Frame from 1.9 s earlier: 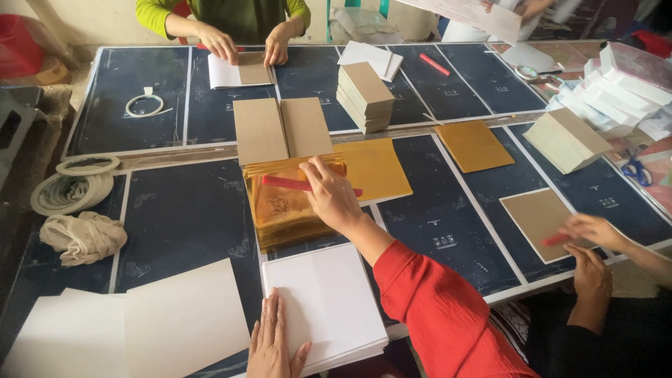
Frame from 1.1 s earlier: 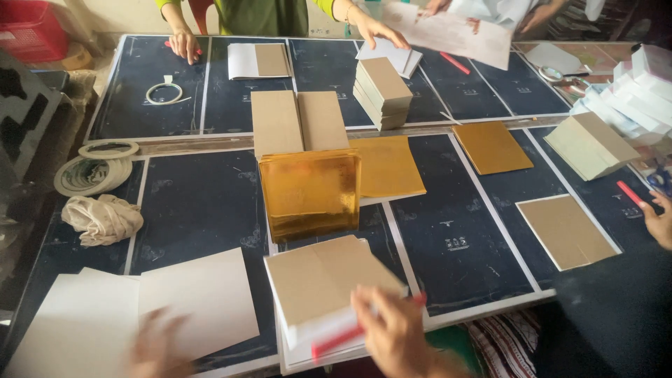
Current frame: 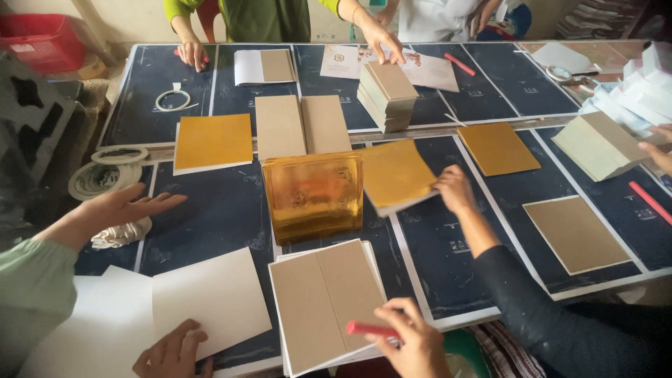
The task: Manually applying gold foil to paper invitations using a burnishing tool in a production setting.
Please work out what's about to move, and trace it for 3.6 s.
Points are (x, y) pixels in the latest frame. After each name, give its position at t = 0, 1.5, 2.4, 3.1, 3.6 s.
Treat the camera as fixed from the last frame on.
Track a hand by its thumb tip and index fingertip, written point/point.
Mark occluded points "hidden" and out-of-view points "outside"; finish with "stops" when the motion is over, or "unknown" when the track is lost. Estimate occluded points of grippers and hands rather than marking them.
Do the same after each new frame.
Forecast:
red burnishing stick: (391, 333) (414, 307) (430, 308) (424, 306) (415, 308)
white paper sheet: (210, 301) (311, 262) (341, 297) (337, 299) (330, 303)
left hand: (215, 362)/(200, 339) (258, 272)/(255, 275) (291, 341)/(289, 323) (295, 352)/(289, 326) (293, 354)/(287, 331)
right hand: (372, 334)/(377, 316) (398, 306)/(386, 295) (408, 321)/(410, 316) (402, 316)/(406, 312) (392, 321)/(398, 319)

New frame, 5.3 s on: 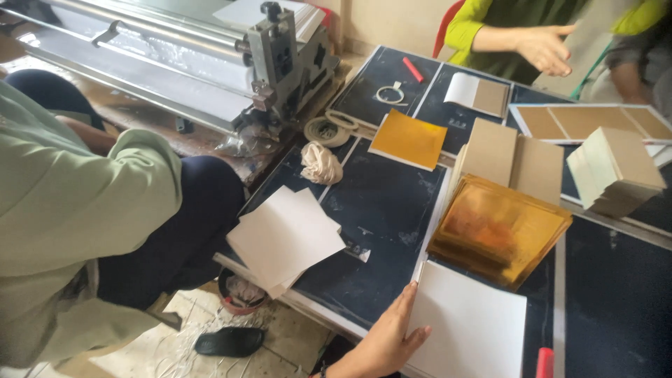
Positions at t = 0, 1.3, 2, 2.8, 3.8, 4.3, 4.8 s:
red burnishing stick: (545, 365) (426, 289) (527, 314) (533, 302) (519, 212) outside outside
gold-faced cardboard panel with handwriting: (499, 228) (499, 228) (499, 228) (499, 228) (495, 223) (494, 305) (463, 342)
left hand: (426, 329)/(412, 284) outside outside (432, 347)/(425, 295) (402, 314)/(410, 308) (393, 260)/(400, 258) (415, 167)/(423, 170)
right hand: (482, 363)/(489, 356) (436, 303)/(418, 285) (519, 320)/(503, 293) (537, 312)/(529, 286) (520, 222)/(522, 208) (541, 358)/(519, 343) outside

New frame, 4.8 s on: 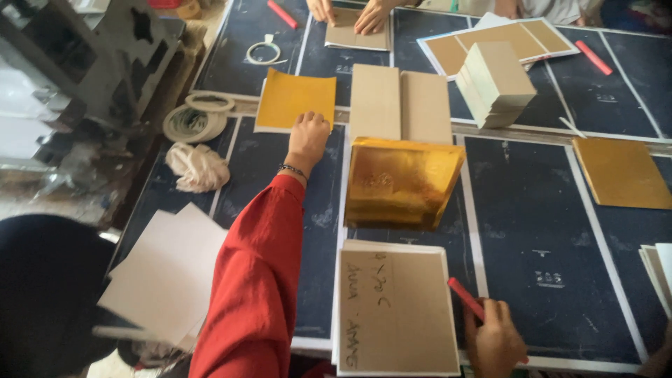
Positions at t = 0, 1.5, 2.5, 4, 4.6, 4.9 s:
red burnishing stick: (478, 310) (474, 311) (500, 272) (485, 292) stops
loose gold foil sheets: (297, 102) (509, 188) stops
left hand: (312, 133)/(321, 135) (438, 299)/(444, 285) (310, 288)/(307, 274) (308, 291)/(304, 292) (317, 213)/(312, 203) (294, 128)/(284, 116)
right hand: (468, 307)/(479, 307) (465, 307)/(472, 310) (487, 269)/(501, 266) (476, 293)/(490, 282) stops

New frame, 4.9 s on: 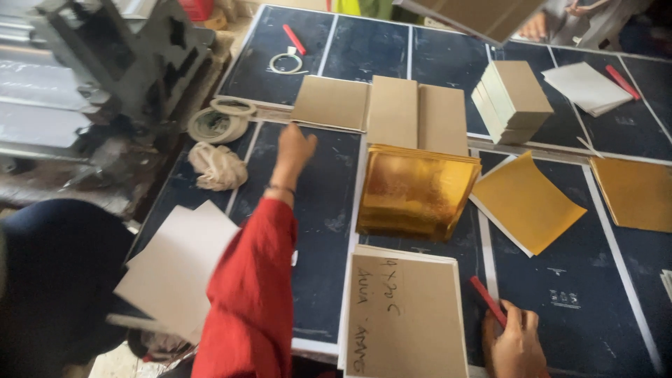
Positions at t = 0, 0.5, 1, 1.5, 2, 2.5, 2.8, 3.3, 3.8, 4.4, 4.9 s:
red burnishing stick: (499, 313) (491, 319) (492, 319) (505, 315) (393, 260) (523, 199) (525, 196) (498, 188) (496, 297) (467, 338) (481, 316)
bundle of gold-faced cardboard panels: (332, 103) (331, 104) (333, 98) (286, 134) (306, 224) (408, 202) (426, 206) (423, 205) stops
left hand: (312, 136)/(303, 124) (306, 108)/(290, 104) (313, 101)/(297, 104) (253, 133)/(250, 133) (253, 222)/(262, 202) (359, 162)/(358, 159) (382, 168)/(381, 170) (375, 183)/(372, 178) (338, 268)/(335, 250) (364, 310)/(346, 270) (342, 306)/(341, 276)
right hand: (490, 316)/(503, 303) (485, 321)/(500, 307) (488, 322)/(503, 305) (495, 310)/(516, 294) (367, 263)/(369, 225) (468, 190)/(472, 183) (486, 191)/(487, 182) (478, 189)/(484, 176) (474, 289)/(473, 278) (448, 336)/(464, 302) (455, 318)/(466, 304)

